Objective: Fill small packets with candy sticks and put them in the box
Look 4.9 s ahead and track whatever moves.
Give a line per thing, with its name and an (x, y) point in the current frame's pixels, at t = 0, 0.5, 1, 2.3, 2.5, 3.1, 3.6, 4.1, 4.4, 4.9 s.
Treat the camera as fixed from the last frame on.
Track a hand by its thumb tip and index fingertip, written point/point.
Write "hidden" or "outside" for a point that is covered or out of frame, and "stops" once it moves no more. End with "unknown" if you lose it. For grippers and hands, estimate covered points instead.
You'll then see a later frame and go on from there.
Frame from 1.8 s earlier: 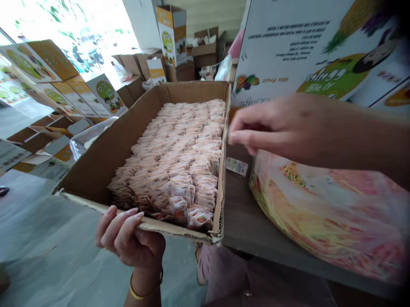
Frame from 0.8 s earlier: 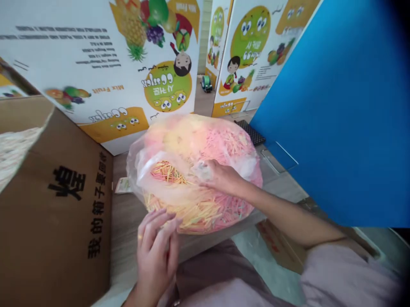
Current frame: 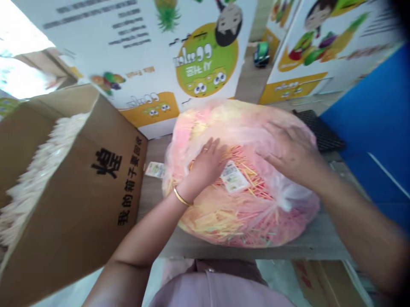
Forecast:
clear plastic bag of candy sticks: (242, 173) (230, 180) (225, 181) stops
stack of small printed packets: (155, 170) (155, 170) (151, 175) (232, 147) (212, 178) (253, 245) (367, 258) outside (398, 268) (292, 295)
left hand: (228, 161)/(226, 148) (144, 188)/(145, 184) (162, 196)/(164, 191) (209, 186)/(206, 165) (219, 189)/(223, 173) (250, 260)/(259, 239) (254, 259)/(259, 246) (278, 282)/(281, 269) outside/(314, 292) outside/(312, 304)
right hand: (257, 151)/(262, 126) (177, 150)/(180, 149) (149, 178)/(149, 173) (245, 152)/(249, 131) (227, 191)/(226, 165) (258, 266)/(255, 246) outside/(400, 271) outside outside outside/(314, 262)

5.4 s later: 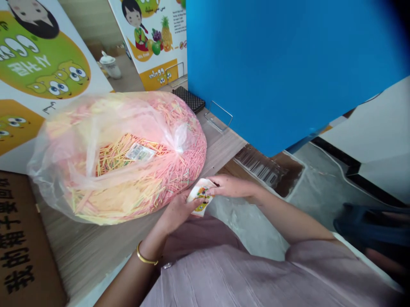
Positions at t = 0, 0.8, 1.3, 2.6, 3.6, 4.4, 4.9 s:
stack of small printed packets: (201, 197) (236, 157) (160, 193) (77, 274) (104, 233) (129, 197) (111, 221)
left hand: (206, 198)/(204, 196) (201, 194)/(203, 193) (160, 201)/(158, 193) (78, 278)/(78, 271) (51, 240)/(96, 221) (33, 261)/(48, 271) (86, 228)/(105, 218)
right hand: (206, 194)/(205, 192) (239, 149)/(241, 154) (166, 198)/(163, 180) (91, 261)/(72, 259) (106, 229)/(105, 222) (129, 191)/(129, 189) (110, 218)/(111, 214)

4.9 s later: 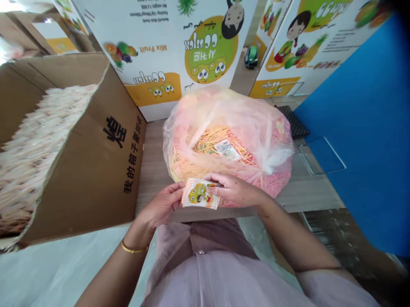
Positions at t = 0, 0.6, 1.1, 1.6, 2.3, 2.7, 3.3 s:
stack of small printed packets: (201, 194) (201, 215) (199, 199) (191, 191) (166, 192) (178, 194) (180, 189)
left hand: (190, 188)/(195, 187) (191, 212)/(197, 211) (167, 199)/(164, 206) (157, 200)/(156, 205) (173, 189)/(177, 184) (181, 194)/(186, 190) (187, 193)/(186, 188)
right hand: (205, 192)/(199, 187) (207, 207)/(199, 205) (202, 195)/(195, 192) (197, 188)/(193, 184) (174, 191)/(175, 186) (178, 187)/(185, 185) (188, 177)/(192, 182)

